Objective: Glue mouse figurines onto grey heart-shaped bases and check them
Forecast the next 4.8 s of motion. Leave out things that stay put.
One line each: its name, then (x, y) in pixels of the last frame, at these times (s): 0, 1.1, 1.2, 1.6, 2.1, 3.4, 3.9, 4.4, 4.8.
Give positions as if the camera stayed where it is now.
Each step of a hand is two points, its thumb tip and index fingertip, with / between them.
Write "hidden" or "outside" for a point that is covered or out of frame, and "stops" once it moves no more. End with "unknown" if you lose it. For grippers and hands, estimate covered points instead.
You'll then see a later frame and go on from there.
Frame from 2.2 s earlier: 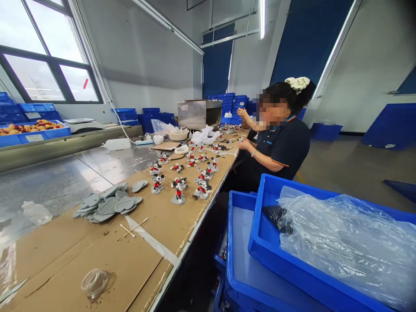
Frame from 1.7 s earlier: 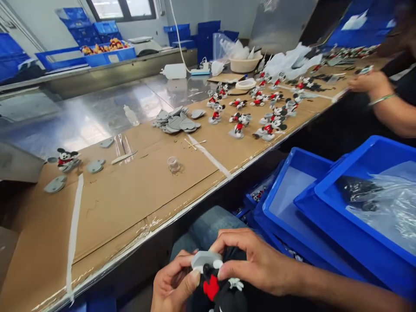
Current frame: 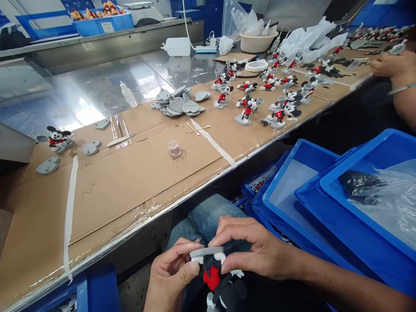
mouse figurine on grey heart-shaped base: (213, 277) (204, 217) (203, 219) (205, 213) (200, 215) outside outside outside outside
left hand: (199, 262)/(200, 249) (195, 250)/(186, 216) (192, 245)/(187, 217) (179, 221)/(196, 219) (186, 219)/(196, 218) (208, 285)/(206, 271) (215, 293)/(213, 280) (213, 294)/(210, 271) (199, 290)/(196, 275)
right hand: (219, 274)/(210, 253) (214, 227)/(208, 222) (214, 228)/(207, 223) (213, 221)/(207, 225) (209, 218)/(203, 226) (230, 311)/(218, 281) outside/(216, 288) (232, 309)/(223, 281) outside/(221, 291)

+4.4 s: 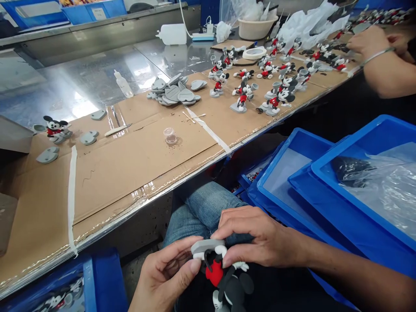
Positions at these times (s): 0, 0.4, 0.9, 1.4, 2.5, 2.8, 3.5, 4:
mouse figurine on grey heart-shaped base: (216, 275) (211, 279) (212, 282) (212, 267) (107, 176) (106, 168) (111, 178) (109, 172)
left hand: (204, 258)/(203, 241) (192, 257)/(191, 246) unknown
right hand: (220, 268)/(213, 248) (216, 273)/(212, 255) (220, 280)/(213, 263) (214, 258)/(215, 245) (117, 173)/(122, 174) (115, 162)/(116, 169) (118, 162)/(120, 168) (115, 160)/(117, 165)

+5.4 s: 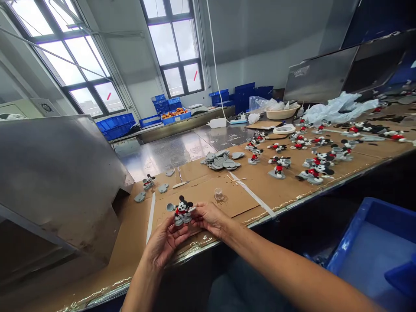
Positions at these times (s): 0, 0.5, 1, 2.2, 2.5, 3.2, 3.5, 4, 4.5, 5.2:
mouse figurine on grey heart-shaped base: (181, 211) (183, 214) (182, 212) (183, 214) (184, 213) (189, 212) (187, 211) (185, 209) (185, 213) (190, 221)
right hand: (187, 206)/(187, 211) (188, 214)/(191, 213) (189, 212)/(190, 212) (187, 217)/(189, 216) (181, 214)/(182, 213) (186, 209)/(187, 212) (187, 207)/(186, 209) (194, 205)/(189, 211) (193, 210)/(194, 219) (197, 220)/(198, 224)

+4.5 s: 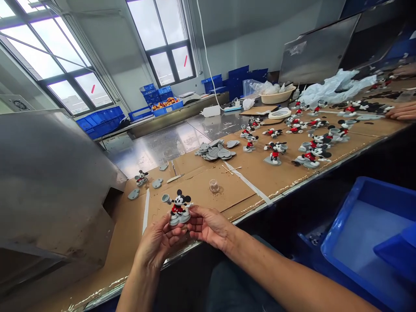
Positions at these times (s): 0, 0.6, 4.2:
mouse figurine on grey heart-shaped base: (179, 209) (184, 217) outside
left hand: (171, 215)/(176, 217) (177, 218)/(183, 221) outside
right hand: (187, 205)/(187, 214) (191, 216)/(192, 219) outside

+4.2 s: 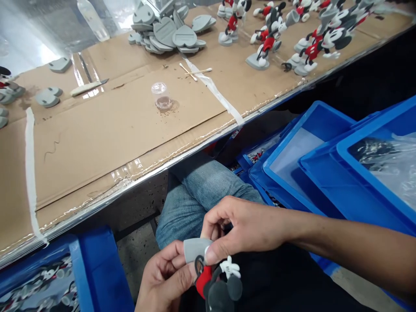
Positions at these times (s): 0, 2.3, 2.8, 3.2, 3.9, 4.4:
mouse figurine on grey heart-shaped base: (207, 278) (188, 274) (185, 287) (187, 282) (189, 261) (189, 242)
right hand: (203, 269)/(205, 258) (195, 263)/(199, 258) (194, 286)/(192, 272) (193, 274)/(198, 264) (190, 252)/(194, 250) (191, 237)/(187, 239)

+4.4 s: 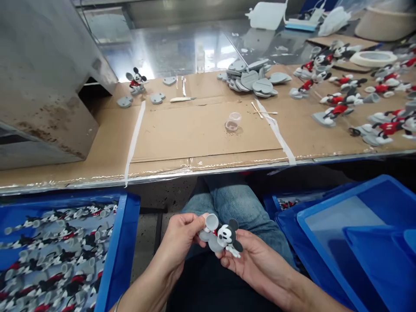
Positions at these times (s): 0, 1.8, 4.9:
mouse figurine on grey heart-shaped base: (218, 236) (211, 244) (216, 255)
left hand: (212, 211)/(209, 231) (207, 236)/(198, 222) unknown
right hand: (222, 232)/(216, 233) (227, 231)/(213, 225) (229, 283)/(226, 256)

